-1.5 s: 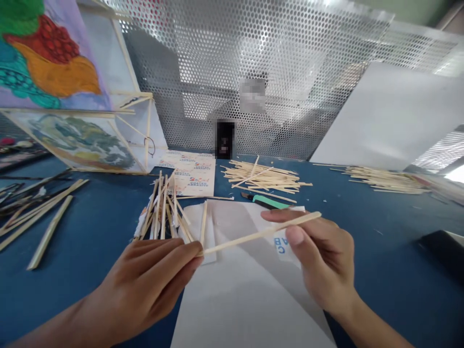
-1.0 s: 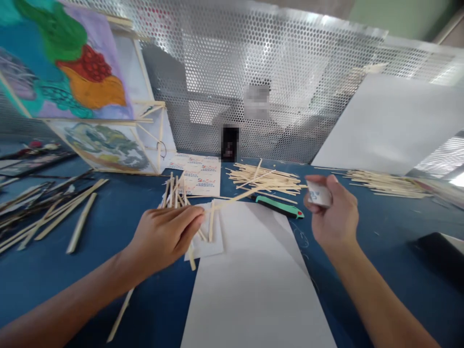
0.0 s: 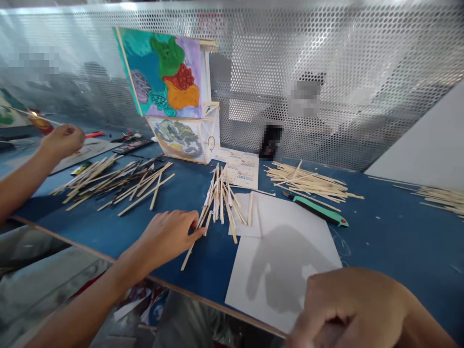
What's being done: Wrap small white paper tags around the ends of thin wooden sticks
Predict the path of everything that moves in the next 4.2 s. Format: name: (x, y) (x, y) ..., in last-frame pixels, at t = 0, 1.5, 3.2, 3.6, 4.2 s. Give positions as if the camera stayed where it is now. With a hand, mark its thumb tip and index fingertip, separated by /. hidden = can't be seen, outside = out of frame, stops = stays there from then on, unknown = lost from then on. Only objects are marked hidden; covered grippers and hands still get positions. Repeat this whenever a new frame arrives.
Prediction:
wooden stick with white paper on its tip: hidden (246, 186) (304, 220) (299, 216) (302, 224)
small folded white printed paper: hidden (280, 232) (330, 188) (325, 182) (317, 196)
left hand: (203, 229)/(191, 233) (206, 213)/(214, 215) (284, 236)/(280, 256) (283, 235)/(279, 253) (289, 247)/(282, 263)
right hand: outside (281, 228)/(275, 216) (308, 192)/(310, 203) (313, 181)/(320, 189) (326, 182)/(331, 187)

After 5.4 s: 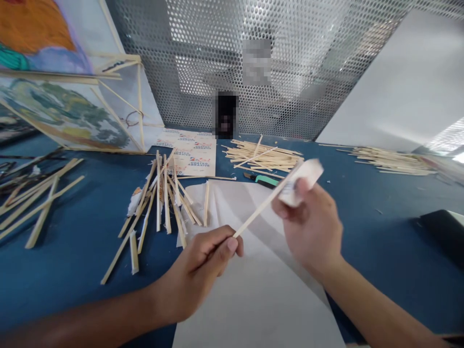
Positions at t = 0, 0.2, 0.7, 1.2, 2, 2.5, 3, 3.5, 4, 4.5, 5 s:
wooden stick with white paper on its tip: (257, 212) (254, 213) (258, 218) (263, 227) (249, 213) (247, 218) (255, 238) (249, 232) (252, 230) (251, 231) (254, 234)
small folded white printed paper: (300, 183) (290, 177) (229, 190) stops
left hand: (237, 237)/(239, 261) (235, 237)/(238, 260) (238, 240)/(240, 265) (241, 246)/(252, 274) (234, 238)/(250, 251) (236, 242)/(249, 255) (238, 259)/(240, 265) (236, 250)/(237, 259) (238, 248)/(239, 254) (237, 249)/(246, 255) (241, 251)/(246, 256)
right hand: (291, 183)/(291, 202) (285, 174)/(292, 191) (290, 197)/(283, 206) (290, 201)/(292, 212) (325, 178)/(322, 198) unknown

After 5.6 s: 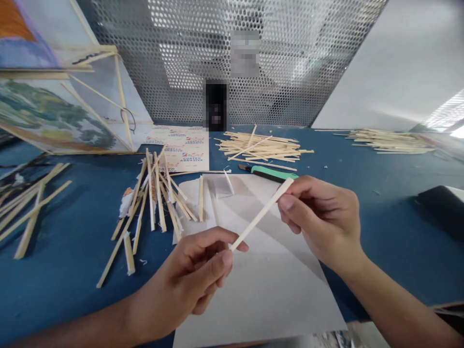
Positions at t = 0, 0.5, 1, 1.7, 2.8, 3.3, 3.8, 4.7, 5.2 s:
wooden stick with white paper on its tip: (250, 227) (251, 231) (252, 232) (251, 230) (242, 225) (227, 219) (204, 215) (197, 200) (188, 194)
green and black utility knife: (272, 174) (272, 174) (272, 174) (272, 174) (272, 174) (269, 175) (243, 207) (249, 176) (246, 180)
left hand: (237, 248)/(246, 254) (237, 250)/(247, 256) (237, 253)/(246, 260) (237, 251)/(245, 258) (230, 241)/(245, 256) (225, 230)/(236, 238) (210, 216)/(212, 230) (200, 205)/(205, 221) (194, 203)/(198, 219)
right hand: (279, 197)/(281, 209) (282, 199)/(285, 210) (282, 200)/(281, 204) (281, 198)/(284, 204) (277, 290)/(293, 306) (268, 178)/(269, 163) (252, 213)/(244, 188) (257, 182)/(256, 167) (255, 187)/(251, 165)

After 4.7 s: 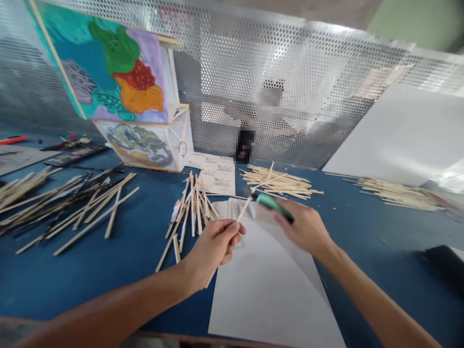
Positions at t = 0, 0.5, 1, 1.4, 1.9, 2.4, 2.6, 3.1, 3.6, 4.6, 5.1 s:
wooden stick with white paper on its tip: (239, 218) (234, 213) (231, 213) (235, 217) (240, 221) (232, 215) (237, 219) (248, 221) (248, 222) (272, 251) (251, 238)
small folded white printed paper: (246, 212) (246, 212) (246, 212) (246, 212) (246, 212) (246, 212) (255, 206) (261, 209) (255, 207) (363, 176) (276, 223)
green and black utility knife: (274, 207) (271, 210) (269, 213) (265, 223) (274, 224) (295, 212) stops
left hand: (241, 223)/(242, 235) (237, 220)/(240, 232) (236, 215)/(240, 229) (239, 219)/(240, 234) (243, 223)/(243, 239) (234, 213)/(240, 222) (240, 220)/(243, 231) (246, 225)/(250, 245) (245, 227)/(246, 250) (262, 248)/(256, 283) (248, 250)/(251, 282)
right hand: (279, 213)/(278, 201) (276, 217)/(274, 199) (275, 226)/(266, 205) (270, 231)/(258, 212) (281, 233)/(269, 211) (262, 210)/(265, 205) (254, 209)/(258, 215) (262, 212)/(267, 213) (258, 212)/(257, 210) (350, 171)/(350, 184) (278, 222)/(275, 235)

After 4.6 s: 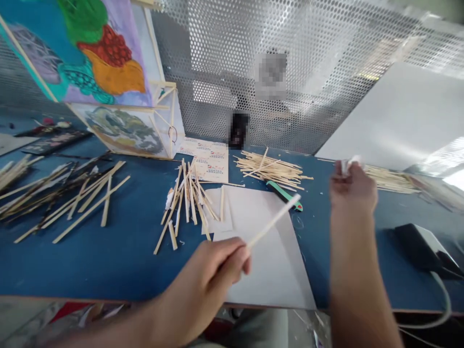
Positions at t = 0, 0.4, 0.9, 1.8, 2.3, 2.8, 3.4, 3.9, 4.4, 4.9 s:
wooden stick with white paper on its tip: (257, 238) (240, 226) (251, 236) (244, 247) (263, 273) (227, 229) (234, 205) (254, 229) (255, 232) (256, 237)
small folded white printed paper: (349, 166) (266, 213) (250, 229) (246, 241) (269, 239) (266, 208) (248, 201) (250, 211) (252, 216) (256, 224)
left hand: (248, 235)/(242, 265) (237, 236)/(239, 262) (251, 244)/(246, 268) (243, 260)/(243, 287) (257, 295)/(255, 340) (230, 233)/(233, 256) (234, 207)/(237, 227) (248, 234)/(245, 256) unknown
right hand: (339, 161)/(337, 173) (265, 211)/(263, 222) (249, 222)/(249, 246) (253, 229)/(242, 250) (280, 209)/(284, 246) (262, 215)/(274, 229) (252, 211)/(255, 223) (248, 213)/(257, 237) (363, 160)/(368, 187) (254, 221)/(262, 245)

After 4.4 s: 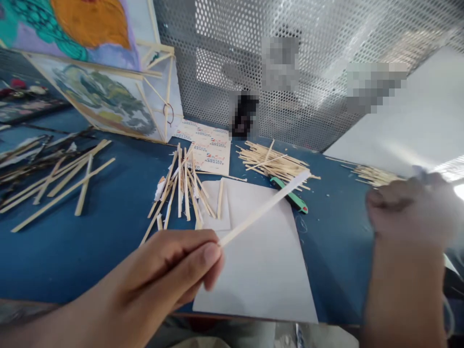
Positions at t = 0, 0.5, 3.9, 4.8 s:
wooden stick with white paper on its tip: (259, 235) (261, 243) (241, 200) (249, 213)
small folded white printed paper: (265, 223) (267, 229) (315, 233) (279, 192)
right hand: (405, 160)/(405, 194) (261, 223)/(266, 252) (297, 241)/(304, 209) (280, 193)/(278, 194)

